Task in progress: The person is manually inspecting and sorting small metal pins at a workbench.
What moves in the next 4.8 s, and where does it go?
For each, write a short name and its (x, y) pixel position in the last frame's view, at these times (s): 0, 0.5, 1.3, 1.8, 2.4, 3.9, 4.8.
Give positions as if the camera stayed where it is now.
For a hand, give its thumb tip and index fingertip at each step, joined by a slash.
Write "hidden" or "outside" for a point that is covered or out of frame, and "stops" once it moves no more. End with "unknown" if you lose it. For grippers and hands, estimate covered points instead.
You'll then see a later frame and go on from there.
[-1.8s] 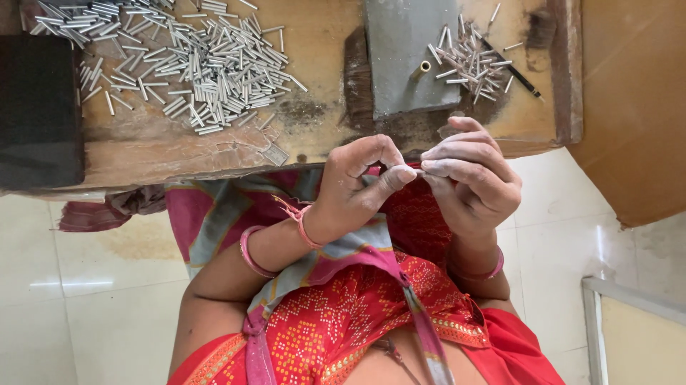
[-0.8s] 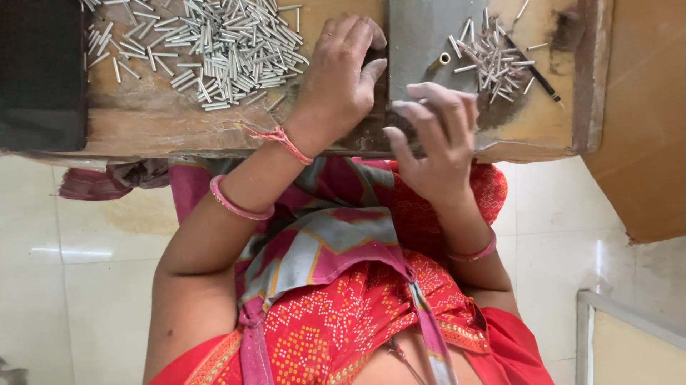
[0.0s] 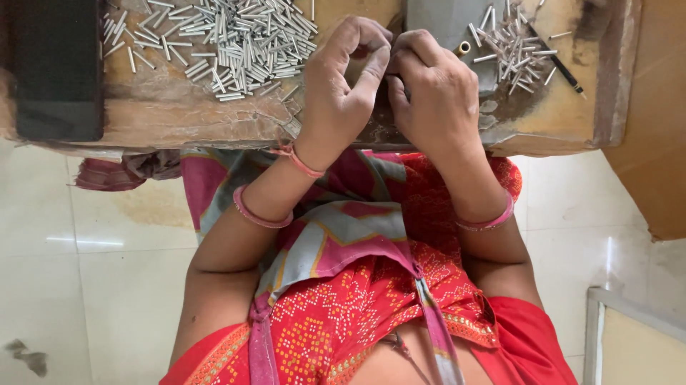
small silver metal pin: hidden hidden hidden hidden (442, 125) (434, 158) (437, 161)
left hand: (381, 48)/(377, 48) (374, 83)/(372, 71) (410, 131)/(402, 131) (323, 64)/(335, 47) (427, 135)/(434, 123) (428, 165)/(419, 161) (428, 167)/(419, 161)
right hand: (393, 76)/(392, 63) (393, 81)/(393, 71) (408, 140)/(426, 124) (421, 133)/(429, 130) (457, 124)/(448, 123) (447, 161)/(450, 158) (454, 165)/(460, 160)

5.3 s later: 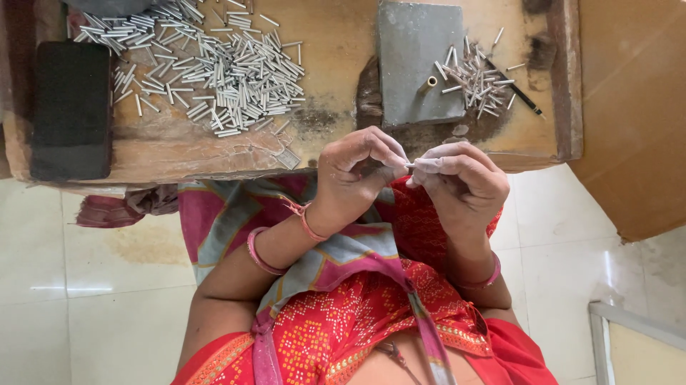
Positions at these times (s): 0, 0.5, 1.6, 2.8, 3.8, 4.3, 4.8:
small silver metal pin: (411, 166) (410, 168) (413, 168) (351, 122) (393, 154) (412, 116) (382, 118)
left hand: (403, 169)/(396, 168) (403, 175)/(398, 170) (406, 173)/(398, 166) (342, 131)/(330, 127) (389, 159)/(378, 153) (389, 153)/(379, 120) (362, 137)/(357, 86)
right hand: (418, 169)/(423, 165) (417, 171)/(420, 166) (425, 169)/(429, 161) (372, 122)/(371, 110) (403, 153)/(406, 150) (421, 113)/(426, 112) (400, 118)/(400, 113)

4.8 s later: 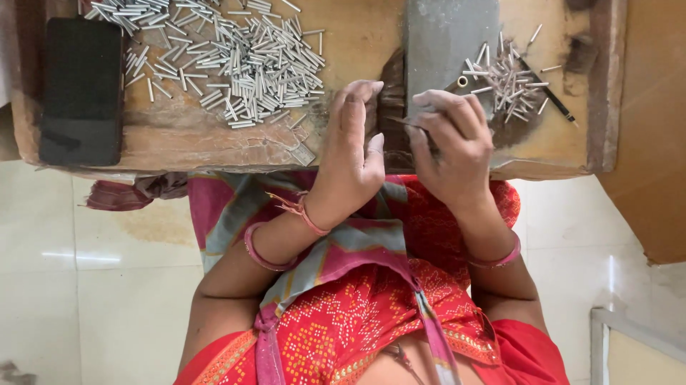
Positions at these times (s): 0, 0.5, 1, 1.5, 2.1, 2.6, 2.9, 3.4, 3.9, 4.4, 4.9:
small silver metal pin: (401, 121) (402, 123) (404, 125) (405, 127) (410, 157) hidden hidden hidden hidden hidden hidden
left hand: (378, 139)/(378, 85) (372, 126)/(375, 69) (375, 107)/(378, 90) (393, 145)/(406, 112) (409, 161)/(406, 160) (306, 92)/(311, 81) (324, 94)/(332, 76) (409, 153)/(416, 142) (407, 176)/(427, 157) (421, 173)/(413, 166) (420, 176)/(412, 167)
right hand: (420, 121)/(420, 116) (400, 105)/(401, 95) (390, 105)/(388, 92) (424, 134)/(422, 129) (411, 167)/(422, 157) (413, 153)/(416, 148) (412, 148)/(417, 144) (434, 147)/(426, 145) (434, 174)/(431, 154) (446, 173)/(447, 166) (440, 175)/(441, 171)

